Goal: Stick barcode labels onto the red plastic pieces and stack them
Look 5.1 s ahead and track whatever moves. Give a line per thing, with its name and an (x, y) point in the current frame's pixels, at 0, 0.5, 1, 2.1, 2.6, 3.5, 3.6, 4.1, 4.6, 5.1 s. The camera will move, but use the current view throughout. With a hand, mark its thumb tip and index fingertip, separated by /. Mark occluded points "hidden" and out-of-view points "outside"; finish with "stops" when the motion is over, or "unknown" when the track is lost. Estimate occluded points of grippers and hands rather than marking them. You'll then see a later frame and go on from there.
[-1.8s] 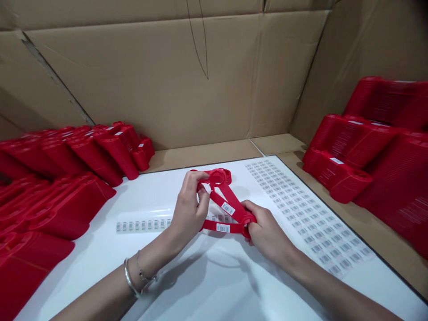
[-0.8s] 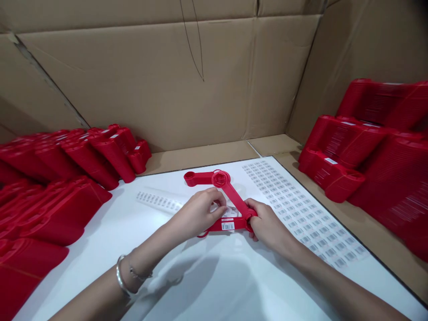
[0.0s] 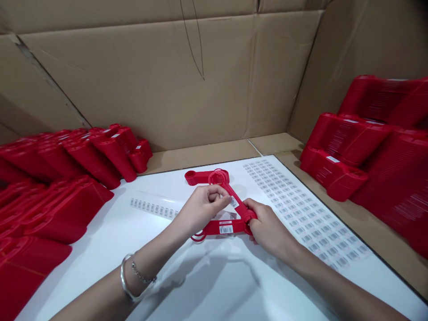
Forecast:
strip of barcode labels: (164, 211) (164, 211) (166, 212) (163, 211) (163, 211) (184, 198) (185, 196) (180, 198) (172, 195) (178, 195)
left hand: (234, 197)/(229, 205) (233, 197)/(228, 204) (233, 198)/(229, 206) (211, 181)/(213, 174) (208, 193)/(212, 193) (231, 217)/(232, 224) (230, 217)/(229, 224) (227, 216)/(229, 223) (229, 200)/(224, 207) (234, 196)/(231, 204)

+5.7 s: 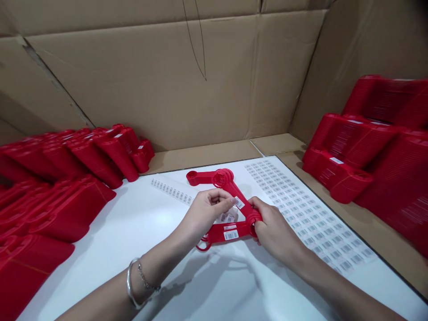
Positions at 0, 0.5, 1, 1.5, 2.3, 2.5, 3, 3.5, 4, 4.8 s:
bunch of red plastic ring-ended pieces: (239, 213) (239, 212) (236, 212) (233, 215) (241, 226) (242, 226) (254, 211) (255, 212) (272, 200) (288, 193)
strip of barcode labels: (179, 194) (180, 196) (174, 193) (176, 194) (147, 225) (136, 238) (204, 204) (213, 206) (213, 194) (231, 187)
left hand: (238, 200)/(234, 207) (237, 201)/(233, 207) (223, 187)/(214, 177) (207, 212)/(212, 214) (222, 211)/(219, 214) (222, 211)/(219, 216) (218, 205)/(207, 206) (216, 205)/(205, 211) (214, 199)/(201, 200) (209, 192)/(203, 198)
right hand: (261, 226)/(250, 220) (260, 228)/(249, 221) (256, 229)/(246, 224) (256, 228)/(243, 222) (250, 224)/(229, 211) (247, 224)/(230, 214) (254, 213)/(239, 199) (254, 210)/(242, 200) (267, 201)/(257, 190) (282, 194)/(272, 182)

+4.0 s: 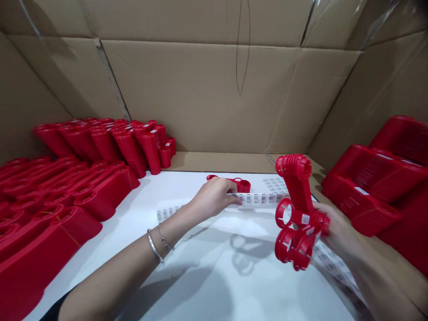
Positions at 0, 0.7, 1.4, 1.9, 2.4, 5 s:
bunch of red plastic ring-ended pieces: (300, 214) (316, 210) (329, 201) (340, 192) (351, 184) (261, 214)
strip of barcode labels: (241, 199) (259, 195) (263, 191) (264, 187) (265, 181) (274, 206)
left hand: (241, 203)/(230, 202) (238, 196)/(231, 201) (230, 197)/(220, 197) (220, 187)/(212, 189) (207, 180)/(200, 178) (208, 210)/(212, 201)
right hand: (296, 215)/(284, 203) (310, 210)/(299, 198) (320, 205)/(315, 196) (329, 203)/(325, 192) (337, 201)/(336, 195) (286, 231)/(264, 218)

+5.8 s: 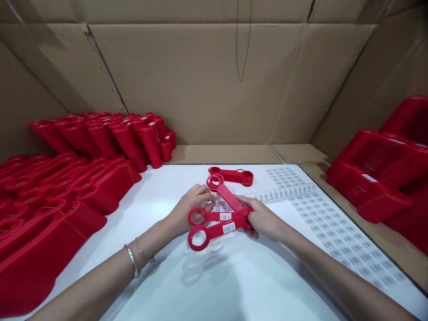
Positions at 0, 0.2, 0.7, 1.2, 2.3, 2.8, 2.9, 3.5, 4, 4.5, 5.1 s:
bunch of red plastic ring-ended pieces: (224, 215) (224, 215) (225, 216) (222, 227) (223, 232) (223, 242) (224, 240) (233, 227) (235, 222) (233, 216) (229, 233)
left hand: (214, 204)/(214, 207) (211, 199)/(211, 202) (218, 205)/(216, 210) (231, 204)/(225, 210) (231, 206)/(227, 213) (229, 200)/(221, 187) (237, 212)/(225, 189) (216, 203)/(224, 203) (224, 206)/(224, 206) unknown
right hand: (247, 221)/(227, 199) (247, 222)/(228, 197) (247, 224)/(227, 200) (248, 228)/(226, 212) (250, 231)/(231, 222) (250, 242)/(234, 235) (251, 239)/(233, 231) (260, 232)/(237, 221) (261, 228)/(238, 216) (256, 222)/(234, 205) (255, 233)/(227, 216)

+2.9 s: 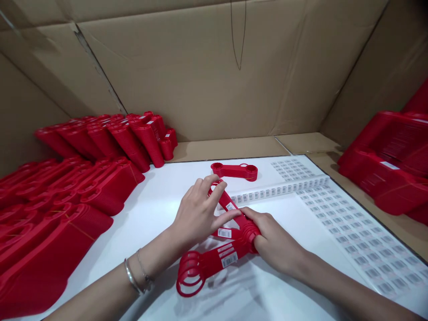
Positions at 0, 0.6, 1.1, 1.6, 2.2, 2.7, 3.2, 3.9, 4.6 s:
bunch of red plastic ring-ended pieces: (226, 239) (235, 226) (237, 219) (236, 213) (231, 232) (231, 232) (232, 236) (240, 212) (240, 207)
strip of barcode labels: (276, 191) (278, 191) (280, 189) (283, 187) (282, 189) (282, 190) (282, 189) (287, 188) (291, 190)
left hand: (238, 210)/(225, 186) (216, 201)/(224, 201) (225, 204)/(226, 202) unknown
right hand: (254, 237)/(235, 229) (264, 229)/(239, 219) (264, 226)/(240, 213) (259, 219)/(236, 202) (258, 231)/(229, 213) (259, 232)/(233, 223) (261, 237)/(229, 220) (265, 220)/(237, 197) (259, 210)/(239, 197)

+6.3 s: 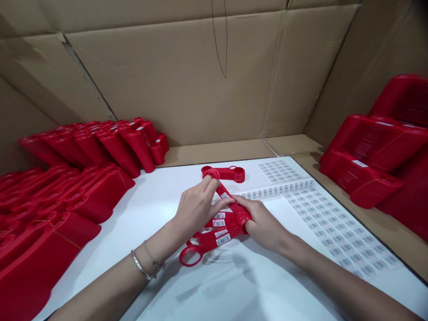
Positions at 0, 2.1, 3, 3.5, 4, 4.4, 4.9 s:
bunch of red plastic ring-ended pieces: (222, 221) (229, 210) (235, 210) (238, 202) (232, 207) stops
strip of barcode labels: (273, 191) (279, 192) (284, 190) (286, 190) (279, 191) stops
left hand: (231, 200)/(217, 190) (229, 198)/(229, 198) (238, 238)/(237, 238) (230, 239)/(235, 230) (223, 198)/(225, 199) (225, 202)/(225, 207) (228, 194)/(223, 200)
right hand: (246, 223)/(220, 205) (254, 217)/(228, 189) (257, 212)/(234, 187) (262, 210)/(236, 185) (256, 214)/(233, 189) (251, 215)/(231, 199) (251, 214)/(230, 197)

